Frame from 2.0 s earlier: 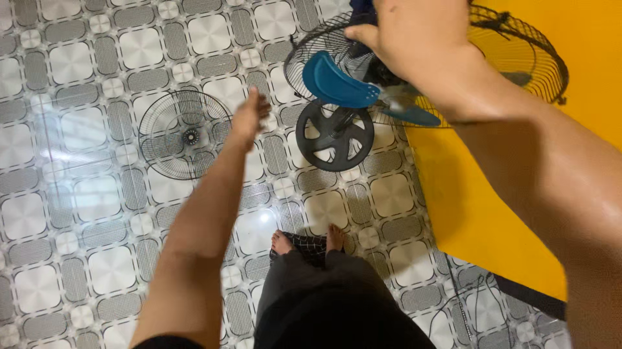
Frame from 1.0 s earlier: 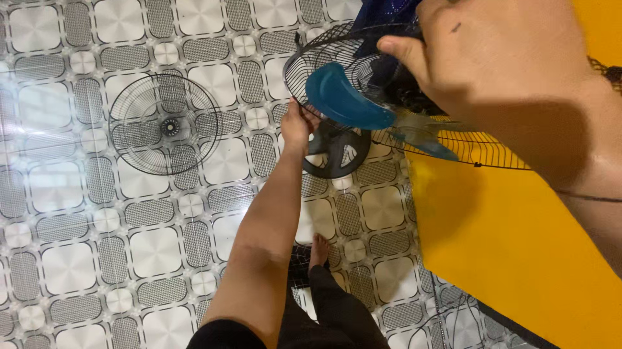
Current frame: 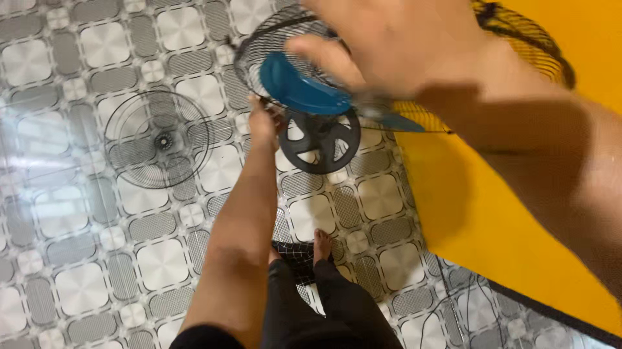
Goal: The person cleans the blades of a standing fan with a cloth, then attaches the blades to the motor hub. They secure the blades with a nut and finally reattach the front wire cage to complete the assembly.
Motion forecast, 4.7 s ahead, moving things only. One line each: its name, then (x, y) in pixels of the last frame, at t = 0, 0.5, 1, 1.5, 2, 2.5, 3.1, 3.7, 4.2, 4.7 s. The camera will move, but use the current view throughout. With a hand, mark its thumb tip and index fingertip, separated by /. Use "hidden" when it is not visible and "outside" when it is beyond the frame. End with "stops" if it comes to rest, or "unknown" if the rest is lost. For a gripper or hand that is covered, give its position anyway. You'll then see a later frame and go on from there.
standing fan with blue blades: (350, 97) (539, 139) (516, 142) (500, 147) (480, 134) (469, 138) (454, 134) (444, 129) (432, 127) (320, 164)
left hand: (252, 96)/(269, 99) (481, 148)/(480, 54) (603, 129)/(579, 78) (618, 142)/(579, 92) outside/(594, 78) outside/(612, 77) outside/(620, 74) outside/(601, 80) outside/(578, 92) (515, 161)/(528, 83)

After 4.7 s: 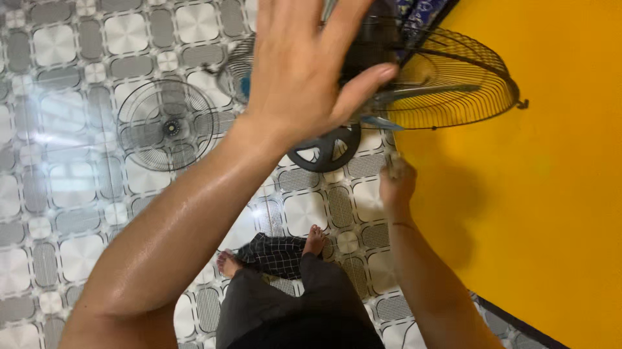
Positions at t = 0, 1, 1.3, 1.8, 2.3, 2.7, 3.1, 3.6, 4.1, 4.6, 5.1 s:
round black front wire cage: (167, 125) (167, 125) (167, 125) (167, 125) (167, 125) (171, 140) (110, 131) (97, 125) (89, 106) (237, 229) (329, 201)
left hand: (375, 71)/outside (147, 221)/(112, 208) (139, 213)/(105, 200) (161, 196)/(134, 182) (193, 200)/(181, 188) (187, 192)/(166, 175) (139, 164)/(135, 172) (1, 247)/(31, 250) outside/(7, 264) (240, 231)/(206, 230) (204, 197)/(168, 164)
right hand: (385, 166)/(389, 162) (259, 170)/(266, 155) (264, 167)/(270, 153) (214, 175)/(211, 157) (227, 162)/(249, 154) (210, 158)/(212, 160) (136, 143)/(148, 147) (181, 97)/(204, 80) (201, 76)/(216, 30) (267, 272)/(258, 212) (414, 245)/(446, 231)

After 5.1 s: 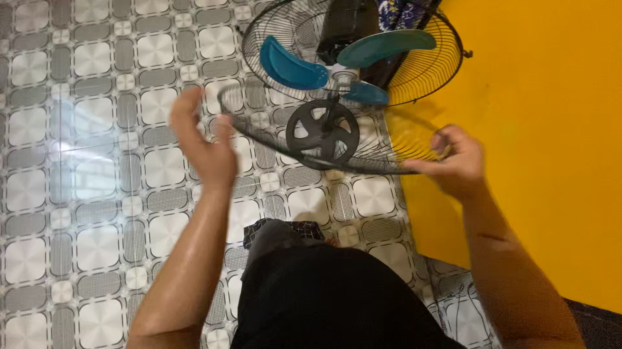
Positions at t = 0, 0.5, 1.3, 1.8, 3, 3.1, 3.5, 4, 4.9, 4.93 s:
round black front wire cage: (330, 143) (337, 71) (340, 56) (336, 40) (336, 33) (337, 31) (335, 31) (337, 30) (336, 38) (336, 38)
left hand: (230, 114)/(200, 90) (209, 99)/(221, 94) (222, 102)/(222, 102) (211, 84)/(224, 87) (218, 79)/(234, 79) (219, 78)/(234, 79) (219, 78)/(235, 77) (221, 75)/(235, 78) (225, 74)/(226, 68) (225, 75)/(227, 69)
right hand: (407, 165)/(432, 148) (458, 104)/(472, 73) (465, 80)/(495, 53) (451, 45)/(500, 3) (441, 67)/(496, 33) (440, 67)/(495, 35) (438, 67)/(496, 37) (436, 69)/(498, 38) (434, 79)/(485, 52) (434, 79)/(484, 52)

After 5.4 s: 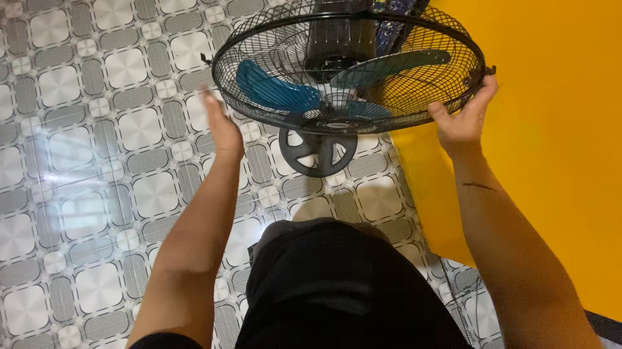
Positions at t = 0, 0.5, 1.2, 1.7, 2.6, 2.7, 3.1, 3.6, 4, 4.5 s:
round black front wire cage: (347, 80) (350, 87) (351, 86) (346, 87) (344, 87) (354, 85) (339, 103) (349, 99) (348, 93) (368, 85)
standing fan with blue blades: (338, 64) (348, 65) (357, 61) (352, 60) (345, 62) (358, 60) (351, 74) (361, 64) (357, 62) (376, 55)
right hand: (431, 102)/(478, 74) (433, 109)/(483, 80) (494, 77)/(462, 65) (482, 83)/(459, 71) (483, 90)/(461, 84) (474, 100)/(449, 98) (419, 128)/(397, 122) (422, 117)/(395, 103) (418, 112)/(396, 100) (450, 126)/(434, 117)

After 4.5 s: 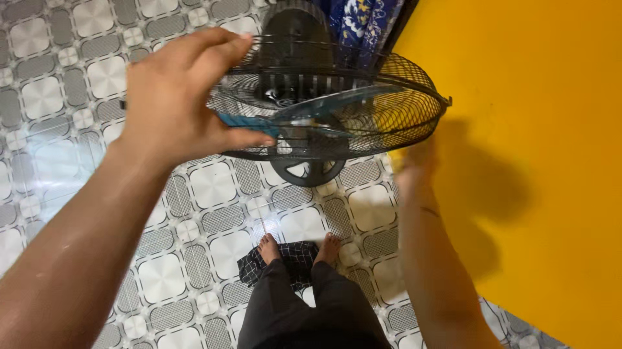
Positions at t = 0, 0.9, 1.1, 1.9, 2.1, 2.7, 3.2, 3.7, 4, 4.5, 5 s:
round black front wire cage: (296, 116) (270, 129) (271, 131) (272, 130) (273, 130) (278, 127) (274, 130) (276, 124) (274, 125) (273, 121) (277, 124)
standing fan with blue blades: (296, 85) (264, 97) (265, 99) (266, 97) (262, 96) (255, 93) (248, 96) (249, 91) (247, 93) (241, 80) (244, 80)
left hand: (269, 144)/(249, 39) (271, 145)/(235, 44) (270, 144)/(235, 44) (272, 143)/(240, 40) (271, 140)/(231, 33) (182, 141)/(117, 94) (196, 156)/(121, 107) (188, 153)/(125, 102) (110, 114)/(138, 104) (117, 123)/(162, 92) (119, 128)/(173, 101)
right hand: (430, 133)/(413, 123) (286, 53)/(299, 42) (283, 55)/(284, 49) (288, 59)/(288, 26) (337, 92)/(340, 21) (364, 116)/(394, 47) (364, 125)/(393, 49) (361, 114)/(392, 39) (369, 119)/(394, 39) (381, 119)/(397, 34) (384, 121)/(405, 33)

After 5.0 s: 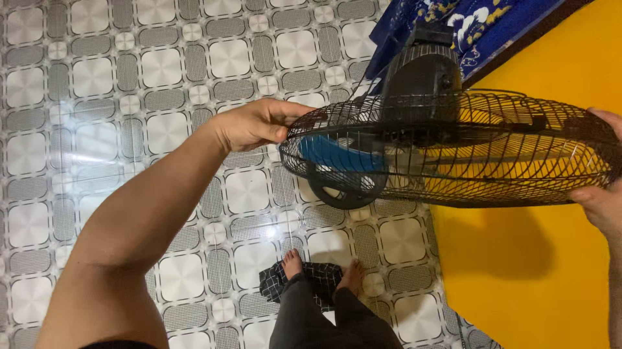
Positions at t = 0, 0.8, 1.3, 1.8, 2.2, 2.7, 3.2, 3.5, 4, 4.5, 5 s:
round black front wire cage: (445, 167) (429, 146) (421, 133) (420, 136) (418, 129) (401, 144) (356, 157) (351, 181) (376, 182) (385, 191) (418, 177)
standing fan with blue blades: (420, 118) (412, 108) (403, 100) (403, 104) (403, 101) (404, 104) (394, 112) (402, 122) (413, 124) (410, 127) (427, 122)
left hand: (287, 136)/(322, 115) (259, 114)/(277, 108) (270, 134)/(287, 122) (264, 137)/(283, 125) (260, 134)/(282, 124) (248, 128)/(268, 111) (244, 121)/(273, 105) (252, 108)/(282, 91) (256, 106)/(270, 91) (252, 119)/(277, 106) (276, 140)/(292, 120)
right hand: (569, 192)/(588, 112) (549, 177)/(574, 115) (543, 179)/(559, 119) (550, 179)/(559, 126) (559, 174)/(561, 122) (603, 184)/(592, 153) (503, 174)/(477, 163) (492, 177)/(467, 163) stops

